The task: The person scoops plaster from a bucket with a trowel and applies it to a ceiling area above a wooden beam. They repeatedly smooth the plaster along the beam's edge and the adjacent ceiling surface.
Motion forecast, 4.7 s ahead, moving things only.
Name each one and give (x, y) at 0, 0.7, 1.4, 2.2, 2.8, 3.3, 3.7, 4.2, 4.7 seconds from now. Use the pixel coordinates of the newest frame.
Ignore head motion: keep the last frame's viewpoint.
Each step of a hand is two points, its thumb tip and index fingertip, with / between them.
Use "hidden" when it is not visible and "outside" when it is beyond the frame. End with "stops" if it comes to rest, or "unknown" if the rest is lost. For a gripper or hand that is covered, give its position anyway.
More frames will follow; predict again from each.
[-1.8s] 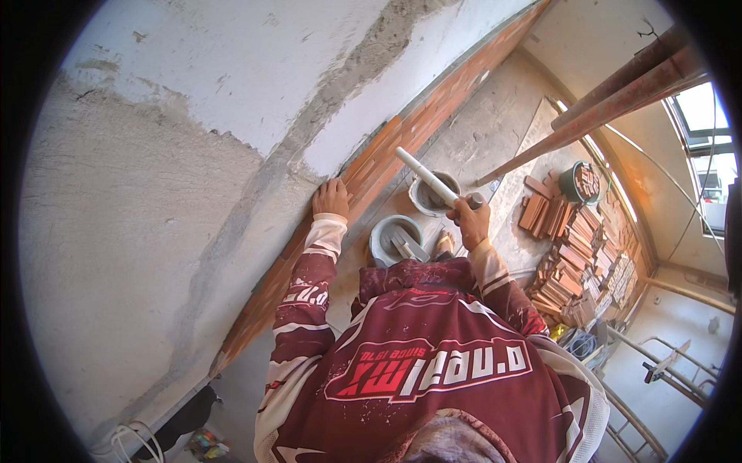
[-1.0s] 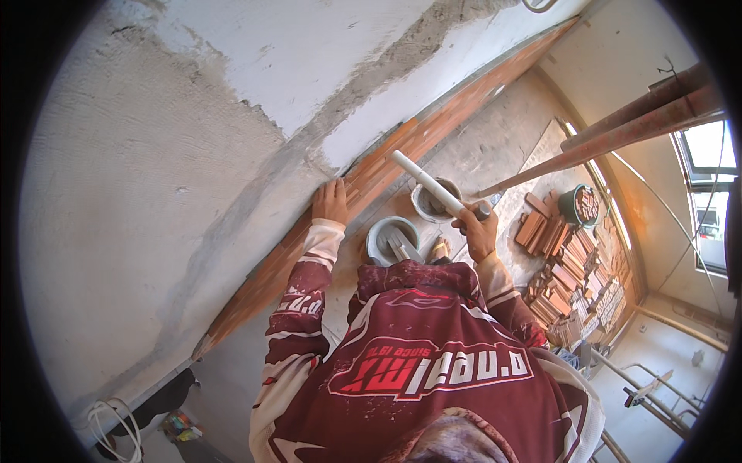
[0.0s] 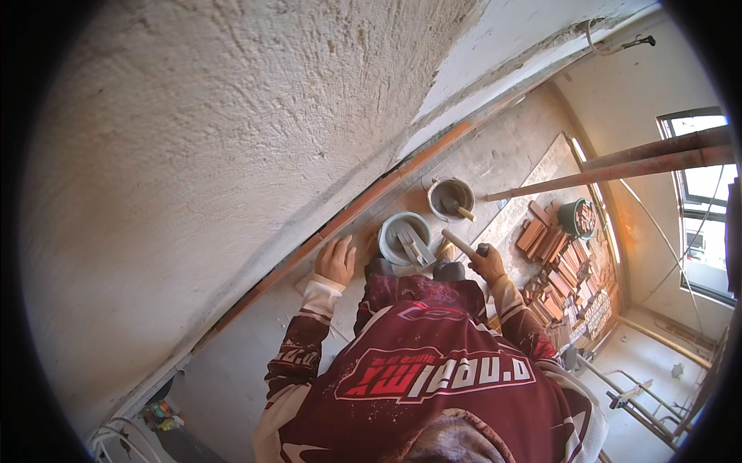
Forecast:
hammer with white handle: (464, 245) (470, 264) (469, 235) stops
left hand: (353, 249)/(350, 237) (333, 266)/(331, 263) (372, 285)/(369, 276) (318, 237)/(318, 230) (325, 238)/(324, 227) stops
right hand: (472, 255)/(476, 253) (470, 274)/(472, 263) (453, 253)/(456, 246) (419, 182)/(415, 176) (405, 167)/(400, 164) stops

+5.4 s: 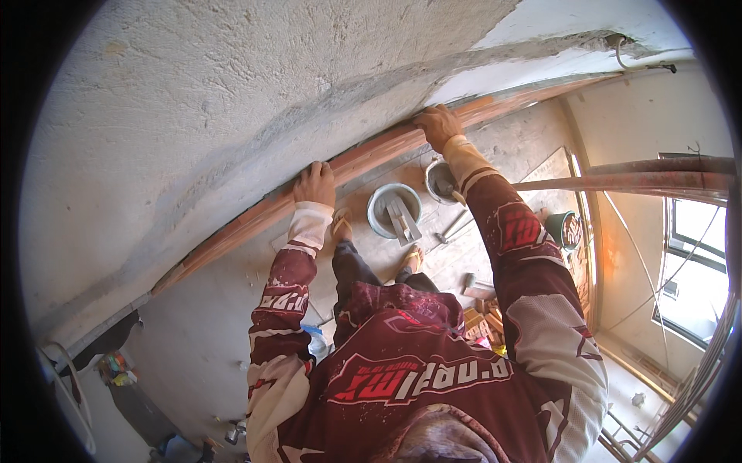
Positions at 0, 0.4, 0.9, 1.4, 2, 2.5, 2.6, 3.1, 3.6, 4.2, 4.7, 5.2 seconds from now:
light teal plaster bucket: (394, 211) (394, 211) (394, 211) (394, 211) (394, 211) (394, 211) (394, 211) (395, 206) (404, 225) (455, 234) (500, 233) (451, 222)
flat steel plastering trowel: (402, 220) (402, 220) (402, 220) (402, 220) (402, 220) (402, 220) (404, 222) (407, 225) (416, 248) (462, 239) (476, 231) (469, 224)
left hand: (324, 175)/(324, 166) (325, 176)/(323, 166) (324, 177)/(323, 166) (338, 195)/(334, 178) (339, 258)/(331, 254) (360, 243)/(351, 248) (364, 241)/(356, 243) (371, 224)/(364, 231) (364, 227)/(357, 227) (408, 219)/(403, 208) (440, 227)/(431, 239) (405, 222)/(399, 227)
right hand: (422, 123)/(418, 122) (429, 123)/(422, 119) (428, 125)/(422, 120) (433, 234)/(437, 221) (426, 260)/(431, 265) (409, 250)/(412, 246) (403, 242)/(408, 234) (404, 226)/(407, 217) (418, 253)/(417, 243) (472, 256)/(476, 248) (502, 243)/(502, 235) (490, 243)/(490, 224)

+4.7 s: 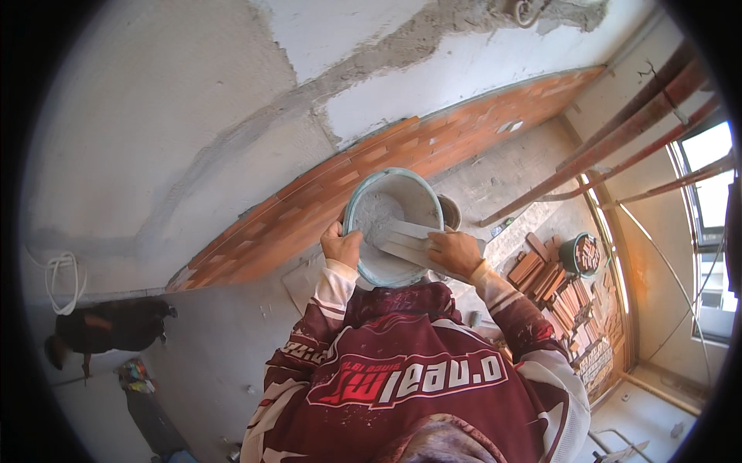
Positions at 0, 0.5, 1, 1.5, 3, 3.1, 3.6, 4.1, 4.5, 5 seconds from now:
light teal plaster bucket: (393, 227) (357, 225) (320, 239) (299, 254) (307, 257) (308, 257) (304, 264) (306, 260) (308, 261) (319, 259)
flat steel plastering trowel: (427, 248) (417, 241) (382, 228) (367, 185) (387, 131) (387, 129) (374, 177) (352, 191) (382, 167) (411, 147)
left hand: (355, 233)/(344, 242) (336, 234)/(329, 237) (308, 257)/(305, 261) (297, 278)/(295, 276) (306, 288)/(301, 278) (307, 288)/(302, 278) (303, 294)/(298, 288) (301, 293)/(297, 287) (305, 295)/(302, 293) (315, 297)/(310, 295)
right hand: (432, 249)/(435, 242) (421, 251)/(422, 232) (389, 233)/(391, 214) (359, 170)/(365, 165) (373, 116)/(387, 116) (380, 111)/(388, 113) (375, 164)/(377, 158) (355, 178)/(359, 173) (389, 151)/(391, 146) (420, 129)/(418, 129)

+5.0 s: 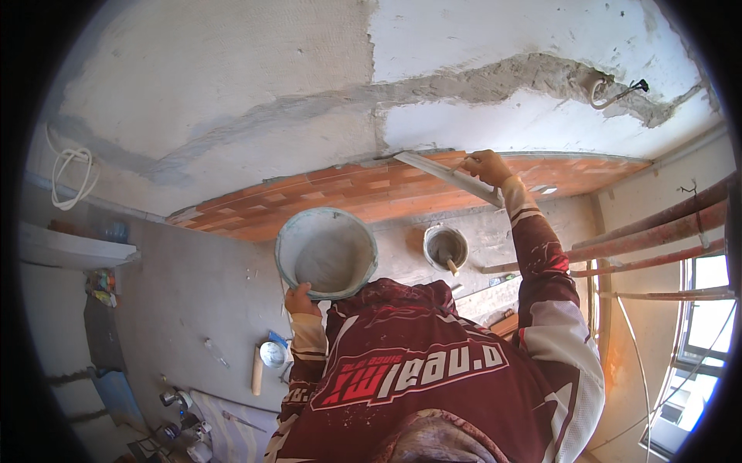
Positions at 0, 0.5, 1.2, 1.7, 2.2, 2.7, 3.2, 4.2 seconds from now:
light teal plaster bucket: (326, 252) (340, 250) (348, 251) (351, 248) (368, 255) (347, 245) (336, 235) (307, 259)
flat steel plastering trowel: (449, 178) (455, 188) (401, 197) (432, 224) (398, 257) (385, 254) (378, 231) (347, 184)
left hand: (306, 285)/(302, 280) (318, 280)/(314, 273) (326, 280)/(321, 271) (326, 270)/(322, 266) (333, 267)/(328, 250) (315, 257)/(311, 257) (308, 252)/(304, 251) (288, 290)/(282, 291)
right hand: (465, 166)/(462, 165) (470, 177)/(468, 177) (416, 188)/(421, 185) (447, 216)/(448, 209) (405, 249)/(406, 235) (406, 256)/(403, 236) (404, 235)/(401, 216) (355, 163)/(364, 169)

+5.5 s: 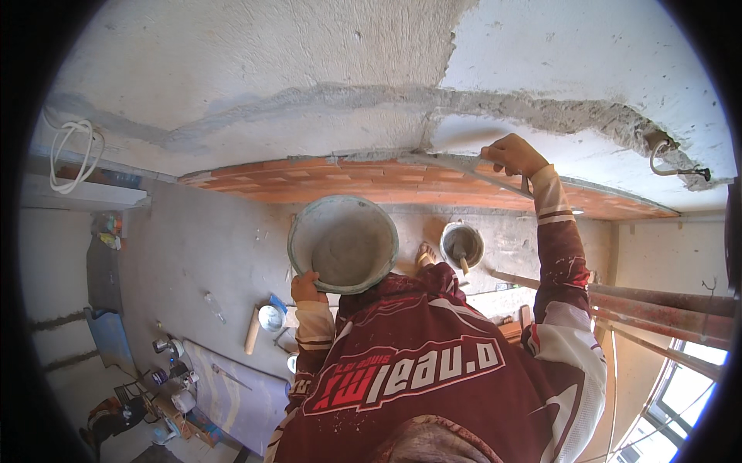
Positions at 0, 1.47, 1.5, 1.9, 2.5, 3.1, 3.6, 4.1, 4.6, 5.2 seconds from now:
light teal plaster bucket: (343, 244) (328, 253) (331, 252) (348, 246) (349, 247) (345, 250) (348, 249) (339, 250) (330, 248) (335, 239)
flat steel plastering trowel: (470, 171) (400, 205) (403, 204) (437, 198) (392, 206) (447, 193) (446, 200) (385, 186) (368, 242) (366, 229)
right hand: (485, 151)/(489, 160) (418, 193)/(424, 189) (422, 194)/(428, 190) (462, 187)/(461, 191) (412, 200)/(418, 193) (470, 183)/(473, 180) (471, 185)/(470, 184) (406, 168)/(409, 175) (372, 229)/(378, 221) (385, 229)/(385, 209)

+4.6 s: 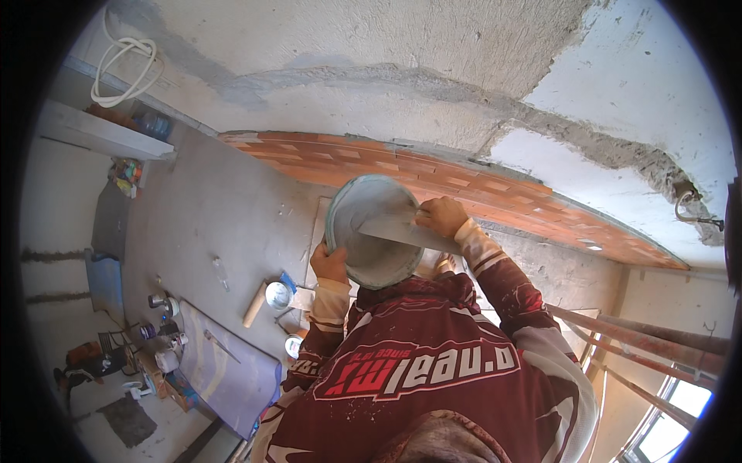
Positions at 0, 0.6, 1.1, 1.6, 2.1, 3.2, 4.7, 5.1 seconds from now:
light teal plaster bucket: (373, 231) (378, 223) (367, 233) (359, 241) (359, 241) (364, 240) (376, 229) (369, 235)
flat steel plastering trowel: (412, 233) (416, 219) (411, 179) (423, 175) (424, 178) (468, 193) (409, 220) (413, 181)
left hand: (342, 248)/(340, 241) (346, 241)/(341, 239) (335, 252)/(330, 250) (329, 264)/(321, 267) (330, 265)/(322, 268) (333, 262)/(324, 267) (342, 248)/(337, 244) (337, 256)/(331, 254)
right hand: (418, 221)/(424, 215) (435, 222)/(438, 203) (429, 170)/(436, 165) (440, 156)/(445, 164) (442, 160)/(447, 164) (493, 181)/(490, 186) (432, 220)/(434, 203) (431, 172)/(439, 168)

